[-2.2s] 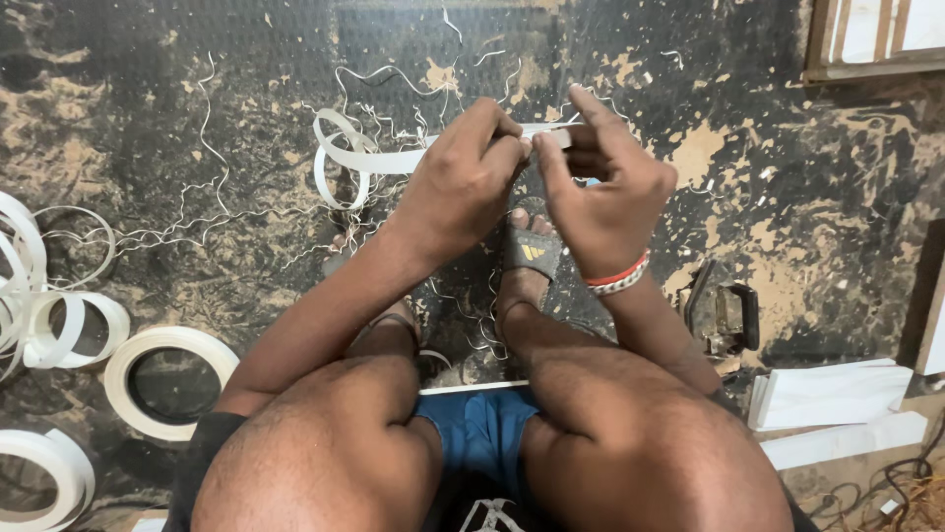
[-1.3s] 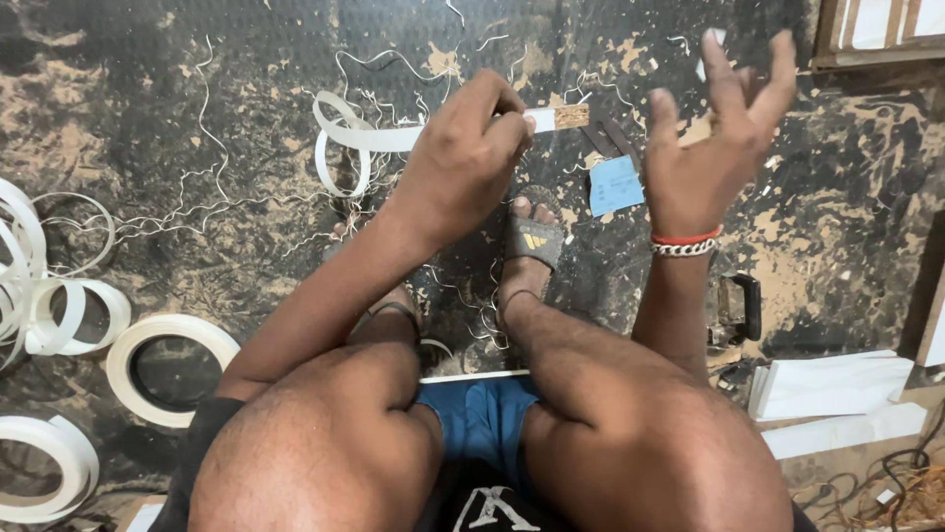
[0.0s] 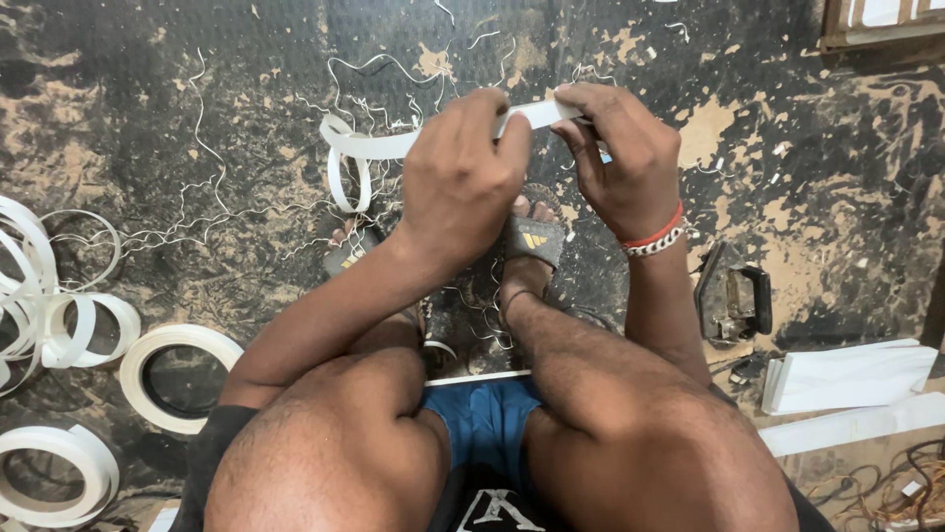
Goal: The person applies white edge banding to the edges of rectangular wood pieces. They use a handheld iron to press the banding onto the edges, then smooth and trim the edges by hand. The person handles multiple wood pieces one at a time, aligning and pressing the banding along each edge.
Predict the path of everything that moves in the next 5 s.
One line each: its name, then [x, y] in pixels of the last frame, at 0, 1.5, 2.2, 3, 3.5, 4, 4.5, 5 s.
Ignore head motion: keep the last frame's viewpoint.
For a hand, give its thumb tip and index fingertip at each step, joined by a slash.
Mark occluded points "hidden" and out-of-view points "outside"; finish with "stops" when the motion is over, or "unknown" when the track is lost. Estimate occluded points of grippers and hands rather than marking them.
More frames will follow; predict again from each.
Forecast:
rectangular wood board: [524, 120] [491, 123] [522, 123] [482, 132] [453, 133] [422, 135] [414, 137] [422, 137]
white edge banding strip: [384, 146] [363, 136] [383, 135] [348, 137] [319, 153] [321, 152] [323, 150] [328, 157]
metal iron with black handle: [732, 299] [732, 299] [716, 230] [565, 127] [528, 136] [473, 143] [429, 154] [439, 150]
left hand: [502, 132]/[498, 129] [483, 134]/[494, 125] [494, 138]/[513, 126] [456, 147]/[467, 134] [429, 151]/[427, 144] [437, 146]/[411, 110] [439, 145]/[407, 95] [431, 141]/[410, 99]
right hand: [554, 117]/[564, 90] [679, 167]/[700, 158] [799, 222]/[760, 199] [658, 41]/[628, 44] [629, 42]/[595, 42] [571, 36]/[547, 40] [528, 38]/[508, 38] [526, 38]/[530, 83]

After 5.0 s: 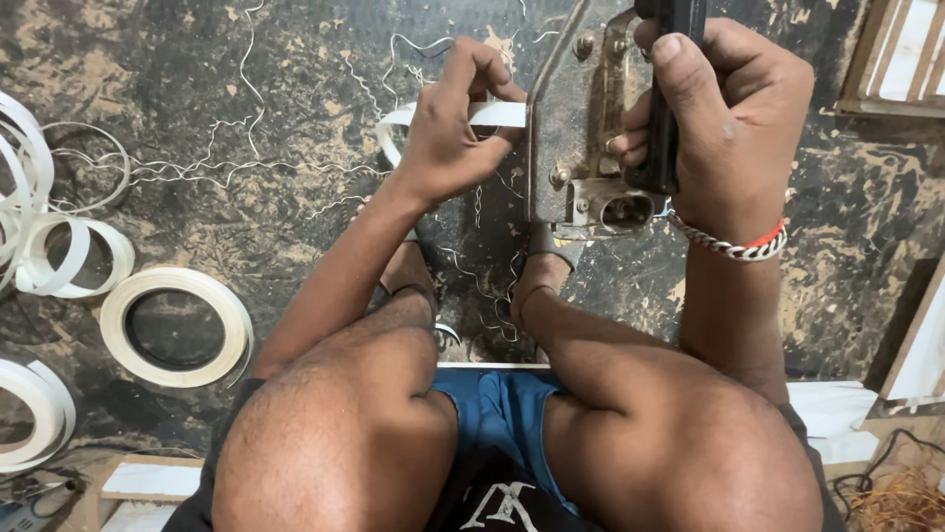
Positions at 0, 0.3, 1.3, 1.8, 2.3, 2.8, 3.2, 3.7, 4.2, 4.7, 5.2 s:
rectangular wood board: [496, 117] [504, 114] [550, 117] [526, 113] [493, 96] [490, 94] [525, 108] [550, 116] [520, 102] [584, 123] [585, 111]
white edge banding strip: [399, 118] [396, 116] [553, 101] [490, 100] [480, 90] [477, 89] [480, 84] [536, 101] [459, 90] [537, 119] [542, 107]
metal iron with black handle: [602, 126] [642, 122] [786, 155] [809, 152] [699, 173] [698, 184] [810, 195] [918, 168] [777, 251] [775, 334] [775, 334]
left hand: [500, 123]/[498, 77] [516, 124]/[502, 83] [529, 111]/[518, 97] [497, 125]/[493, 91] [507, 109]/[505, 85] [501, 107]/[500, 84] [507, 103]/[500, 81] [513, 108]/[514, 91] [411, 98]/[426, 93] [507, 117]/[511, 110] [515, 108]/[515, 101]
right hand: [671, 39]/[650, 83] [706, 36]/[677, 71] [732, 14]/[692, 35] [715, 18]/[675, 36] outside/[621, 26] [649, 3]/[624, 42] outside/[697, 30] [753, 18]/[705, 34] [751, 213]/[710, 246] [761, 212]/[782, 211] [624, 127]/[651, 82]

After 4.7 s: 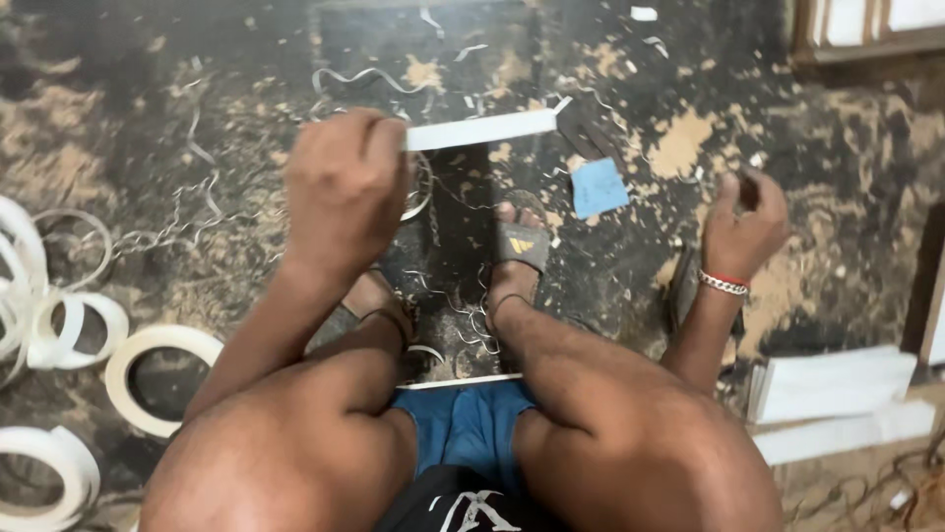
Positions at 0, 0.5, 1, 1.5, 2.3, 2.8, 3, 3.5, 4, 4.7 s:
rectangular wood board: [472, 133] [469, 122] [471, 125] [469, 124] [465, 124] [463, 122] [465, 126] [435, 131] [483, 108] [539, 81]
white edge banding strip: [425, 137] [427, 126] [428, 123] [425, 120] [425, 118] [424, 116] [423, 120] [425, 126] [359, 103] [350, 109]
left hand: [396, 141]/[395, 134] [399, 131]/[397, 125] [402, 129]/[399, 121] [399, 115]/[397, 107] [400, 118]/[396, 113] [401, 117]/[398, 109] [401, 120]/[400, 114] [400, 126]/[398, 120] [501, 101]/[496, 78] [486, 124]/[475, 60]
right hand: [718, 185]/[741, 180] [517, 129]/[527, 83] [523, 124]/[535, 98] [523, 117]/[532, 89] [519, 117]/[530, 92] [517, 117]/[533, 87] [514, 142]/[557, 35] [427, 83]/outside [460, 59]/outside [414, 55]/outside

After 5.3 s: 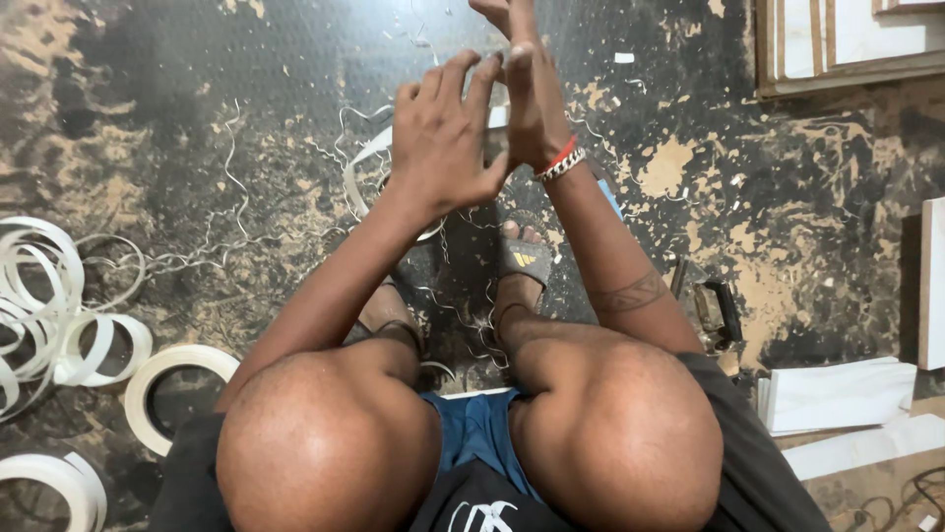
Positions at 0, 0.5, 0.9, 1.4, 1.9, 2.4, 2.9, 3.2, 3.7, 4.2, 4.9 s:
rectangular wood board: [498, 133] [505, 132] [503, 132] [505, 134] [487, 139] [541, 115] [514, 112] [462, 143] [462, 150] [451, 164] [440, 162]
white edge banding strip: [375, 145] [377, 152] [380, 150] [379, 152] [375, 155] [362, 183] [432, 206] [418, 129] [428, 148] [323, 184] [360, 168]
left hand: [497, 148]/[482, 61] [512, 169]/[499, 68] [509, 163]/[500, 62] [506, 168]/[505, 66] [493, 166]/[477, 57] [458, 136]/[449, 127] [452, 138]/[440, 130] [465, 128]/[430, 120] [428, 155]/[426, 125] [422, 159]/[413, 142] [366, 158]/[360, 148]
right hand: [526, 64]/outside [666, 43]/outside [555, 123]/[544, 125] [556, 126]/[557, 132] [485, 58]/[513, 7] [367, 108]/[415, 64] [351, 118]/[396, 64] [451, 72]/[451, 22] [464, 164]/[451, 92] [541, 154]/[538, 137] [545, 155]/[540, 136]

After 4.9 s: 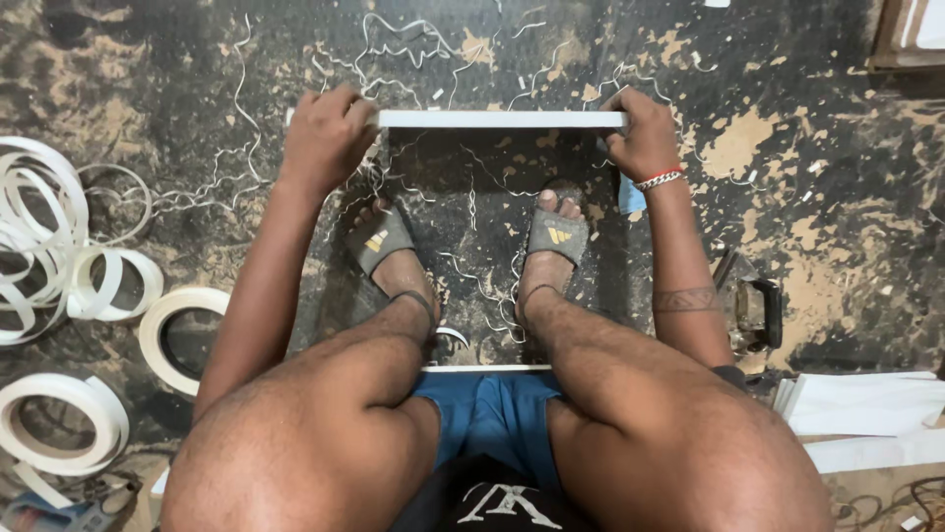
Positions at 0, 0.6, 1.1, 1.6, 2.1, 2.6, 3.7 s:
rectangular wood board: [480, 120] [499, 122] [500, 120] [480, 121] [481, 121] [460, 122] [476, 120]
white edge banding strip: [387, 118] [318, 121] [393, 116] [365, 116] [365, 115] [355, 116] [346, 117]
metal iron with black handle: [750, 307] [750, 307] [750, 307] [732, 315] [668, 134] [627, 121] [602, 120]
left hand: [395, 108]/[388, 96] [413, 122]/[430, 67] [594, 141]/[601, 120] [580, 122]/[587, 114] [594, 107]/[586, 107] [566, 108]/[569, 101] [478, 103]/[468, 99]
right hand: [602, 120]/[601, 98] [614, 118]/[629, 98] [609, 125]/[633, 102] [790, 248]/[776, 268] [742, 78]/[694, 87] [671, 40]/[636, 56] [640, 29]/[612, 54]

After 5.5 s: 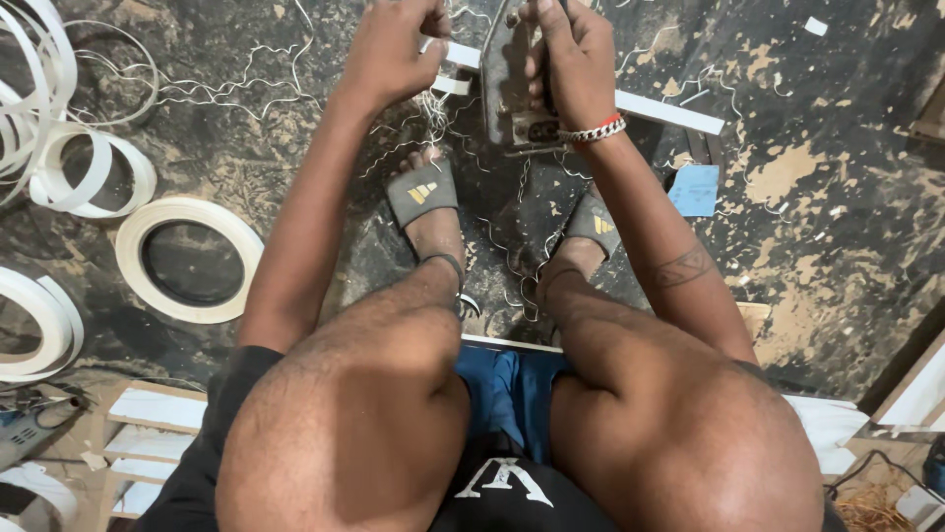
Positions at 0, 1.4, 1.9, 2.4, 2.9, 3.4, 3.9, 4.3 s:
rectangular wood board: hidden hidden [546, 83] [561, 90] [572, 92] [580, 97] [592, 106] [577, 93]
white edge banding strip: hidden hidden [488, 65] [477, 63] [488, 64] [508, 75] [458, 62] [392, 43]
metal iron with black handle: [520, 74] [572, 88] [672, 116] [740, 139] [780, 209] [749, 327] stops
right hand: outside [597, 2]/[600, 11] [734, 36]/[699, 64] [786, 54]/[746, 93] [828, 168]/[770, 174] [781, 287]/[755, 319] [643, 132]/[681, 95] [653, 114]/[674, 95]

